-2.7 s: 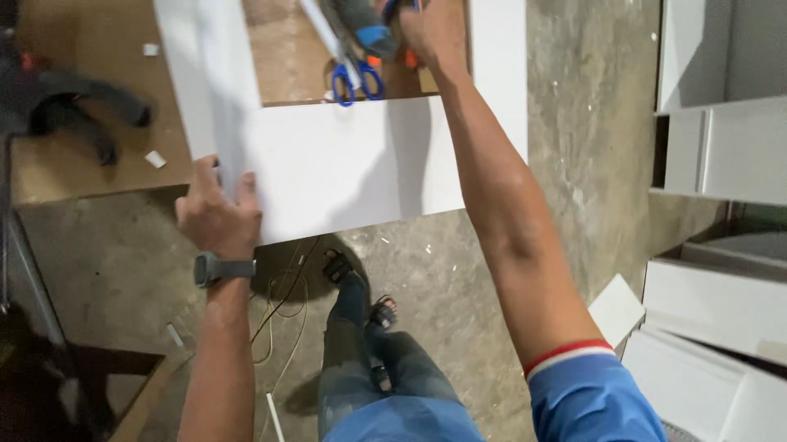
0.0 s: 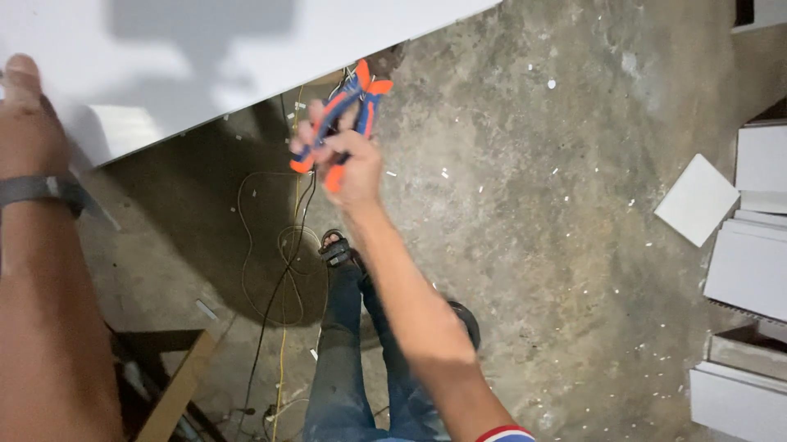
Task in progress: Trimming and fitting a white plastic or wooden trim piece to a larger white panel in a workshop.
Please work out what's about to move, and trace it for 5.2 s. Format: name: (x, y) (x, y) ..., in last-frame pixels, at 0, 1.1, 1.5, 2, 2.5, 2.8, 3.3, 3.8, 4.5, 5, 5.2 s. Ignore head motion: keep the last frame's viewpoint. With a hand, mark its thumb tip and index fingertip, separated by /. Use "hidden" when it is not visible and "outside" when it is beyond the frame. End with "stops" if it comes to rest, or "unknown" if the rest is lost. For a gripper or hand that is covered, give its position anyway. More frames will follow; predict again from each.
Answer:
orange and blue pliers: (347, 113) outside outside stops
long white trim strip: (89, 199) outside outside (295, 164) (384, 133) (429, 142) (281, 117) (301, 92) (286, 95) (286, 91) (285, 106)
left hand: (12, 77)/(5, 81) (62, 56)/outside (67, 87)/(16, 57) (205, 220)/(202, 187) (236, 230)/(191, 159) (215, 165)/(227, 164) (118, 178)/(122, 166) (123, 162)/(136, 165) (122, 150)/(132, 158) (116, 140)/(137, 146) (146, 143)/(160, 154)
right hand: (340, 148)/(342, 117) outside (163, 28)/(177, 15) (407, 88)/(394, 79) (345, 129)/(332, 94) (321, 206)/(286, 173) (428, 51)/(423, 44) (420, 24)/(423, 24) (432, 9)/(420, 24) (444, 2)/(454, 4) (472, 10)/outside

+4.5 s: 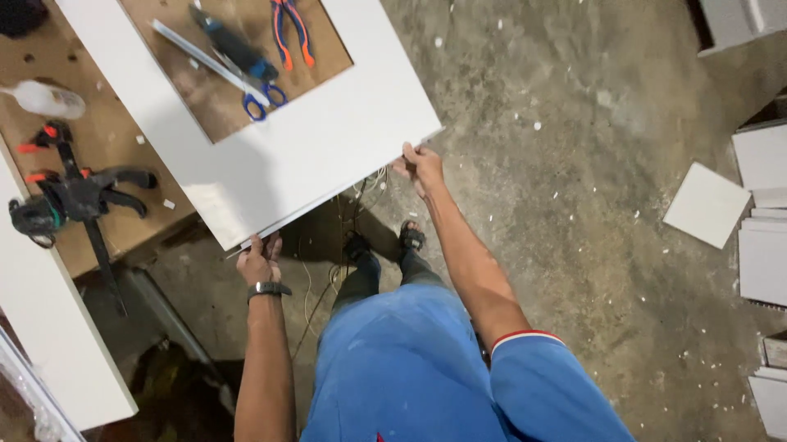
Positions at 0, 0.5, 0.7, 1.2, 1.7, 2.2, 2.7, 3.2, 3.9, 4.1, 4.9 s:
long white trim strip: (334, 194) (333, 193) (331, 197) (325, 192) (327, 193) (334, 196) (325, 202) (329, 200) (327, 201) (331, 198) (317, 201)
left hand: (255, 233)/(258, 236) (252, 229)/(260, 229) (266, 228)/(271, 232) (344, 179)/(350, 189) (368, 168)/(377, 177) (291, 215)/(299, 210) (285, 223)/(288, 221) (360, 201)/(348, 183) (295, 252)/(305, 250) (295, 254)/(302, 260) (259, 227)/(275, 223)
right hand: (405, 142)/(401, 147) (411, 138)/(419, 134) (429, 136)/(458, 106) (396, 79)/(404, 80) (398, 85)/(410, 99) (366, 46)/outside (365, 41)/outside (370, 40)/(368, 1) (375, 37)/(369, 3) (378, 36)/outside (383, 39)/(377, 29)

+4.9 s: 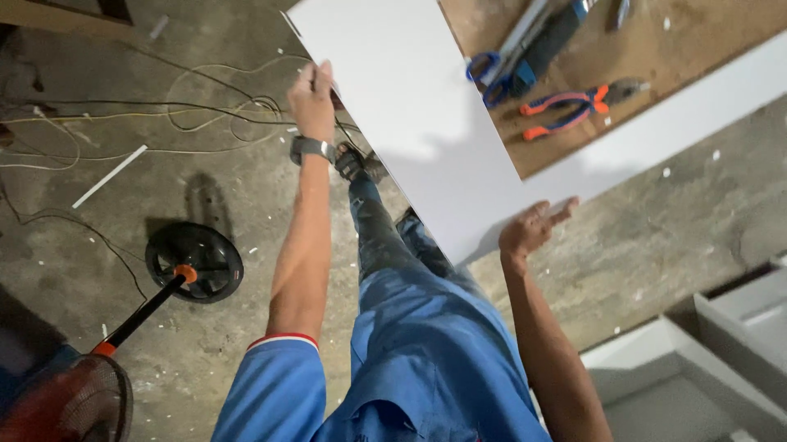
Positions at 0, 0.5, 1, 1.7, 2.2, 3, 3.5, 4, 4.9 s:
long white trim strip: (366, 144) (375, 160) (375, 158) (367, 146) stops
left hand: (322, 57)/(329, 73) (407, 189)/(399, 181) (428, 228)/(426, 220) (246, 158)/(253, 145) (212, 73)/(218, 71) (260, 59)/(259, 59) (271, 58)/(253, 48) (274, 108)/(268, 103) (333, 132)/(323, 128)
right hand: (541, 205)/(552, 204) (546, 200)/(582, 199) (545, 199)/(581, 196) (549, 201)/(581, 194) (547, 203)/(579, 197) (546, 203)/(578, 196) (549, 202)/(580, 194) (550, 201)/(580, 195) (548, 195)/(575, 185)

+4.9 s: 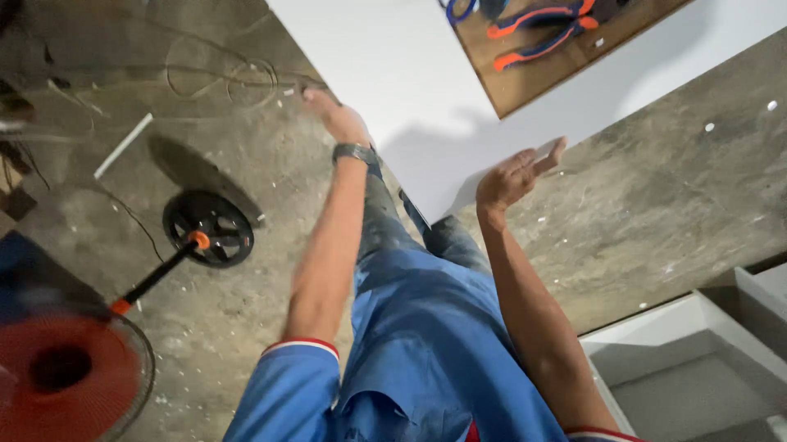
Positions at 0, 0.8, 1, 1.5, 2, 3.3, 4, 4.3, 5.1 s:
left hand: (301, 94)/(299, 92) (353, 138)/(341, 136) (324, 154)/(336, 151) (368, 166)/(396, 162) (368, 164)/(379, 154) (435, 236)/(404, 205) (298, 202)/(305, 185) (363, 160)/(375, 143) (411, 201)/(415, 187)

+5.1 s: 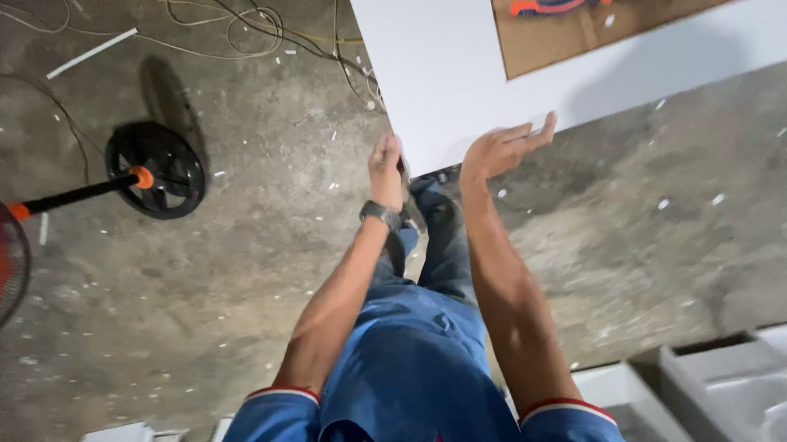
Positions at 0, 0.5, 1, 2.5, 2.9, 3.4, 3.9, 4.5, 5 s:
orange and blue pliers: (553, 6) (553, 6) (553, 6) outside (462, 47) (334, 162) (335, 169) (340, 175) (326, 171)
left hand: (393, 136)/(400, 128) (387, 137)/(375, 117) (410, 152)/(386, 138) (396, 147)/(374, 145) (407, 143)/(380, 141) (406, 152)/(381, 154) (408, 151)/(387, 158) (408, 151)/(388, 156) (413, 149)/(385, 146)
right hand: (528, 123)/(553, 112) (489, 156)/(504, 110) (412, 126)/(365, 117) (591, 13)/outside (511, 38)/(512, 27) (351, 119)/(336, 116) (361, 135)/(361, 124) (362, 139)/(353, 124) (360, 125)/(349, 123)

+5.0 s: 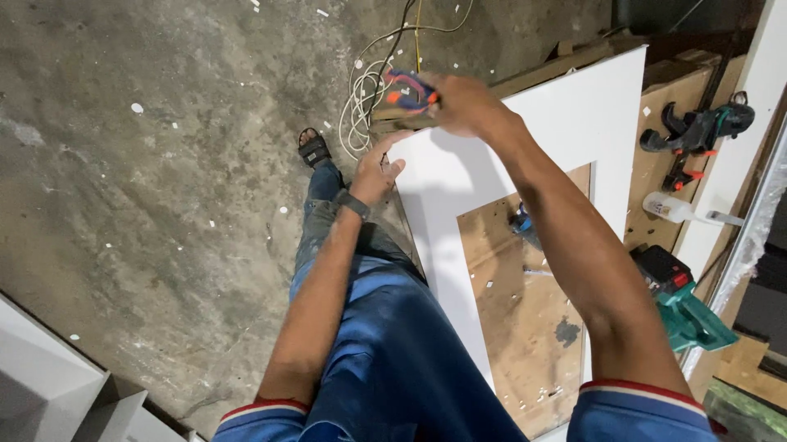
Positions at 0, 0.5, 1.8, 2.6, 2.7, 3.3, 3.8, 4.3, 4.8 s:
orange and blue pliers: (417, 95) (428, 109) (417, 119) (630, 29) (679, 12) (667, 17) (625, 195) (549, 269) (556, 268)
left hand: (401, 163)/(401, 134) (403, 167)/(408, 136) (402, 165)/(398, 145) (402, 162)/(395, 143) (404, 162)/(399, 138) (472, 136)/(505, 94) (594, 98)/(634, 53) (605, 90)/(646, 50) (600, 82)/(637, 49)
right hand: (436, 117)/(430, 99) (452, 118)/(449, 121) (432, 124)/(435, 122) (639, 55)/(632, 44) (686, 42)/(684, 16) (666, 52)/(675, 48) (591, 218)/(612, 213) (517, 276)/(541, 283) (629, 236)/(652, 261)

